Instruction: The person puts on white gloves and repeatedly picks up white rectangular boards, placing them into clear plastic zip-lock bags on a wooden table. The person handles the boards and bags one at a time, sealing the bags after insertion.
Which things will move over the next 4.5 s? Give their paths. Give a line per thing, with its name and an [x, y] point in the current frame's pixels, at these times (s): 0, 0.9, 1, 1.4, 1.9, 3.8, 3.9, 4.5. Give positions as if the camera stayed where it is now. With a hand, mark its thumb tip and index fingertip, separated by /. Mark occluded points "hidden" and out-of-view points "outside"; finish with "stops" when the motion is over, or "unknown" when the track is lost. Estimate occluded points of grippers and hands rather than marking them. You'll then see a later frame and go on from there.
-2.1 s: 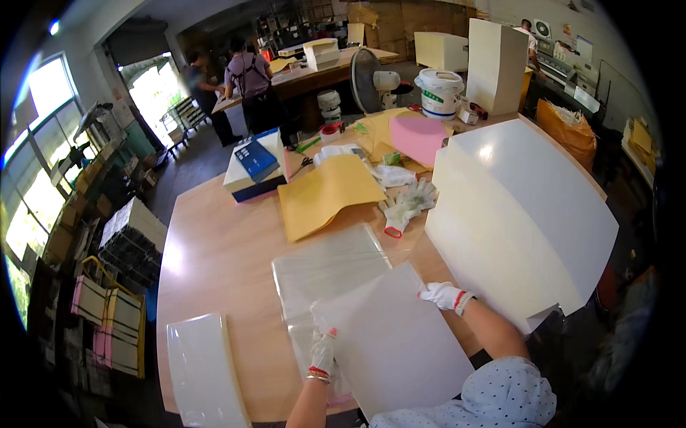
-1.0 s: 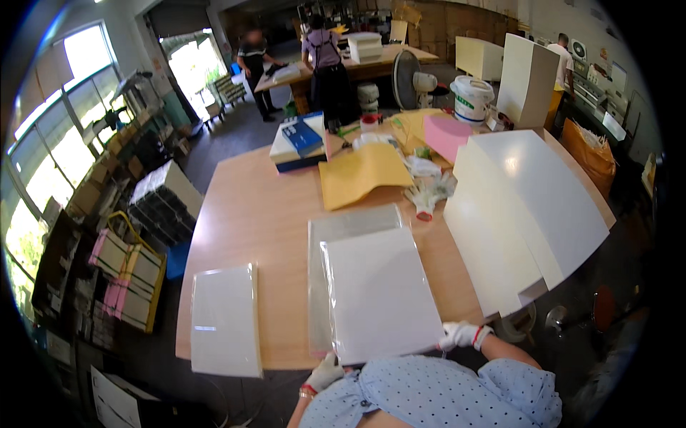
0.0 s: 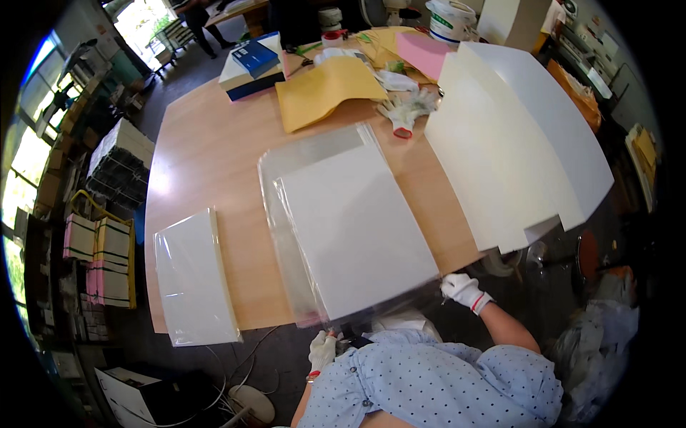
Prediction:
stack of white boards: [356, 230] [356, 230] [356, 230] [353, 229] [344, 230] [217, 274] [216, 275] [201, 225]
clear plastic bag: [354, 235] [350, 230] [352, 231] [343, 229] [334, 230] [218, 274] [217, 275] [201, 225]
thin adhesive backing strip: hidden [360, 347] [576, 292] hidden hidden hidden hidden hidden
left hand: [331, 335]/[331, 341] [326, 337]/[334, 340] [327, 339]/[333, 344] [327, 327]/[331, 322] [306, 309]/[309, 314] [182, 333]/[173, 321] [183, 332]/[174, 318] [267, 273]/[259, 254]
right hand: [444, 286]/[447, 289] [453, 357]/[455, 348] [556, 300]/[559, 291] [442, 280]/[443, 273] [431, 263]/[433, 267] [224, 315]/[248, 306] [224, 316]/[248, 307] [421, 267]/[425, 260]

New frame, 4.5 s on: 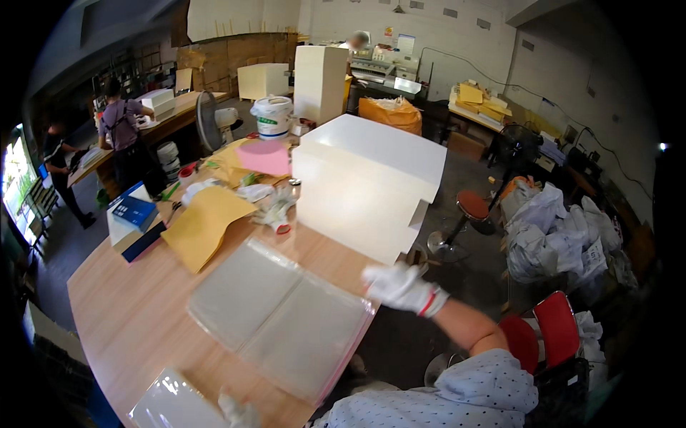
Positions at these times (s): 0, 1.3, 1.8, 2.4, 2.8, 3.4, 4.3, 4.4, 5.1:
left hand: [259, 395]/[241, 383] [358, 303]/[351, 291] [337, 321]/[329, 311] [336, 324]/[330, 313] [340, 316]/[332, 306] [331, 331]/[323, 321] [370, 151]/[372, 154] [353, 144]/[356, 147] [347, 159]/[348, 156]
right hand: [370, 290]/[369, 286] [434, 191]/[432, 177] [433, 190]/[430, 176] [433, 190]/[428, 173] [435, 186]/[428, 171] [433, 189]/[425, 172] [453, 132]/[452, 131] [453, 141]/[449, 148] [400, 119]/[407, 129]

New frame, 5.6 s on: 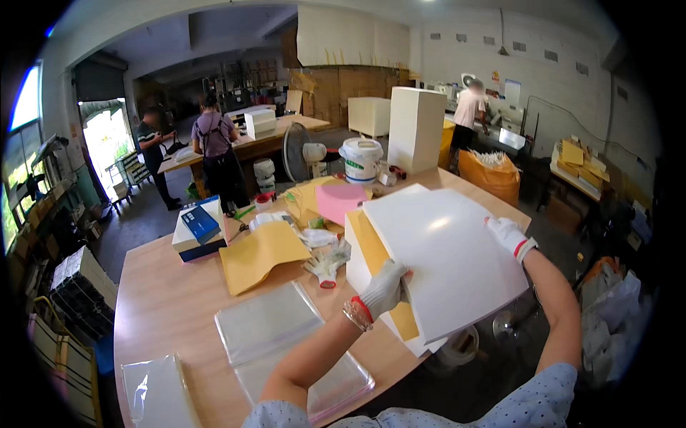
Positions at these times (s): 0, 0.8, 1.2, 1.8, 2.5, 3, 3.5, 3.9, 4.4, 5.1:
stack of white boards: [450, 259] [474, 330] outside outside [375, 401] [378, 398] [338, 387] [328, 375] [334, 389] [318, 389]
clear plastic bag: [327, 380] [327, 380] [327, 380] [307, 364] [287, 364] [290, 367] [287, 358] [287, 351] [289, 362] [289, 366]
left hand: [409, 269]/[410, 269] outside/[430, 407] outside [287, 399]/[279, 394] [273, 412]/[281, 412] [287, 421]/[284, 421] [263, 369]/[267, 373] [252, 354]/[249, 352] [268, 378]/[261, 375] [278, 411]/[277, 409]
right hand: [487, 222]/[496, 230] [537, 302]/[542, 297] outside [402, 421]/[414, 413] [404, 378]/[417, 374] [409, 375]/[421, 370] [368, 365]/[383, 364] [330, 313]/[334, 312] [346, 333]/[347, 338] [362, 379]/[370, 379]

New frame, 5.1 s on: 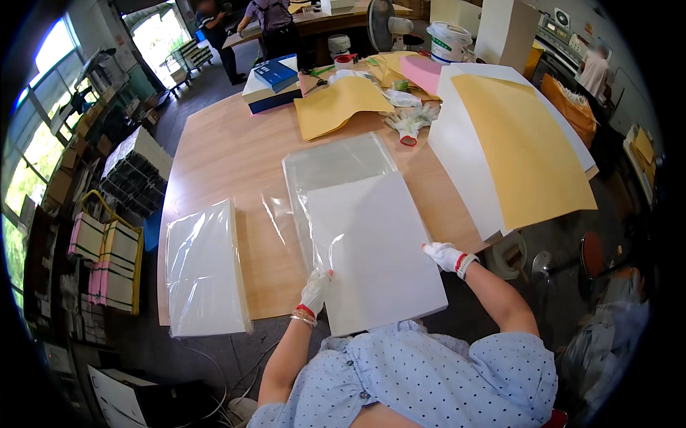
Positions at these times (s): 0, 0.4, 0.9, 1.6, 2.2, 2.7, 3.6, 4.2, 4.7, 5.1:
stack of white boards: [373, 255] [368, 218] [368, 230] [365, 228] [365, 228] [365, 228] [363, 236] [355, 233] [357, 220] [306, 215]
clear plastic bag: [348, 225] [358, 206] [361, 224] [363, 229] [364, 239] [363, 237] [366, 238] [355, 231] [355, 222] [303, 212]
left hand: [329, 271]/[327, 270] [343, 293]/[333, 288] [344, 323]/[336, 326] [336, 326]/[346, 330] [329, 327]/[340, 326] [330, 328]/[336, 332] [312, 310]/[309, 312] [318, 303]/[313, 299] [324, 261]/[323, 264] [263, 275]/[256, 262]
right hand: [422, 251]/[427, 255] [431, 275]/[430, 273] [445, 289]/[451, 291] [403, 304]/[405, 301] [368, 327]/[372, 325] [371, 340]/[374, 337] [438, 279]/[435, 277] [422, 270]/[422, 274] [425, 228]/[421, 232] [378, 237]/[376, 222]

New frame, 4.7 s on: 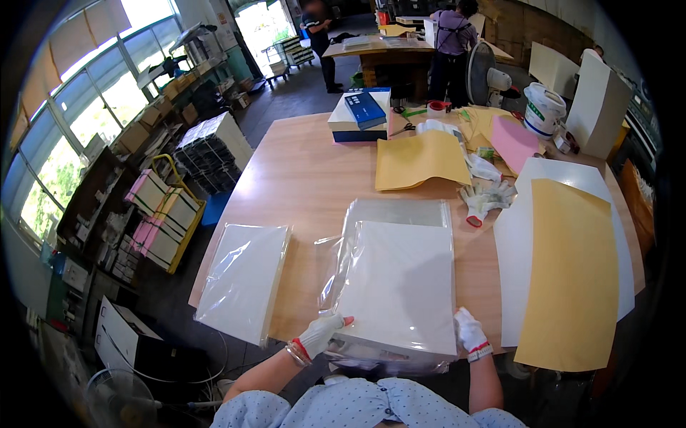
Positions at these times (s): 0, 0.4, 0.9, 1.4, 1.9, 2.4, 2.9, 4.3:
stack of white boards: [399, 287] [352, 270] [251, 277] [252, 269] [269, 232] stops
clear plastic bag: [394, 291] [350, 270] [250, 276] [251, 269] [269, 232] stops
yellow paper sheet: [571, 273] [571, 273] [571, 273] [571, 273] [571, 273] [528, 210] [436, 151] [432, 158]
stack of white boards: hidden hidden hidden hidden [587, 192] [587, 192] [587, 192] [553, 343]
left hand: [350, 319]/[350, 318] [291, 314]/[292, 297] [206, 318]/[204, 309] [219, 274]/[219, 275] [374, 242]/[382, 238] [474, 164]/[476, 165] [386, 166]/[384, 166] [507, 338]/[512, 334]
right hand: [458, 313]/[453, 314] [409, 312]/[414, 297] [266, 310]/[281, 299] [264, 304]/[278, 298] [554, 371]/[563, 377] [492, 345]/[490, 335] [496, 332]/[498, 315] [556, 396]/[573, 382]

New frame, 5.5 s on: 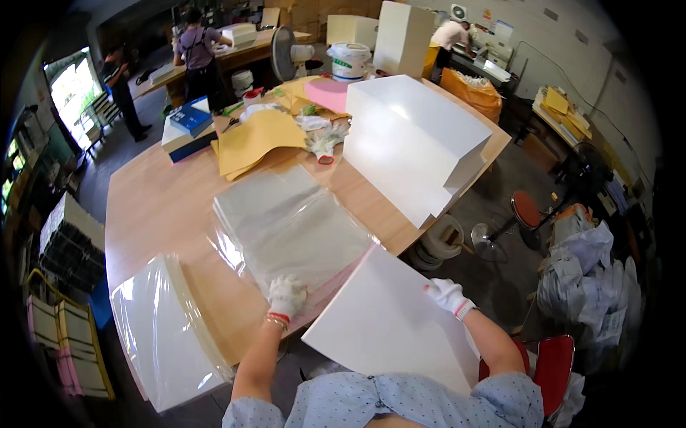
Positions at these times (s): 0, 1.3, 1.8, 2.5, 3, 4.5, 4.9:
stack of white boards: [394, 319] [368, 273] [363, 268] [317, 253] [329, 249] [307, 250] [297, 243]
clear plastic bag: [305, 248] [277, 241] [273, 241] [268, 224] [284, 224] [304, 255] [296, 254]
left hand: [303, 290]/[300, 289] [283, 308]/[290, 312] [288, 309]/[284, 312] [243, 251]/[241, 250] [262, 251]/[250, 248] [302, 327]/[294, 330] [305, 338]/[297, 348]
right hand: [423, 288]/[431, 291] [377, 233]/[385, 237] [373, 222]/[382, 225] [333, 216]/[344, 218] [323, 198]/[330, 203] [383, 278]/[382, 281] [378, 272]/[378, 278]

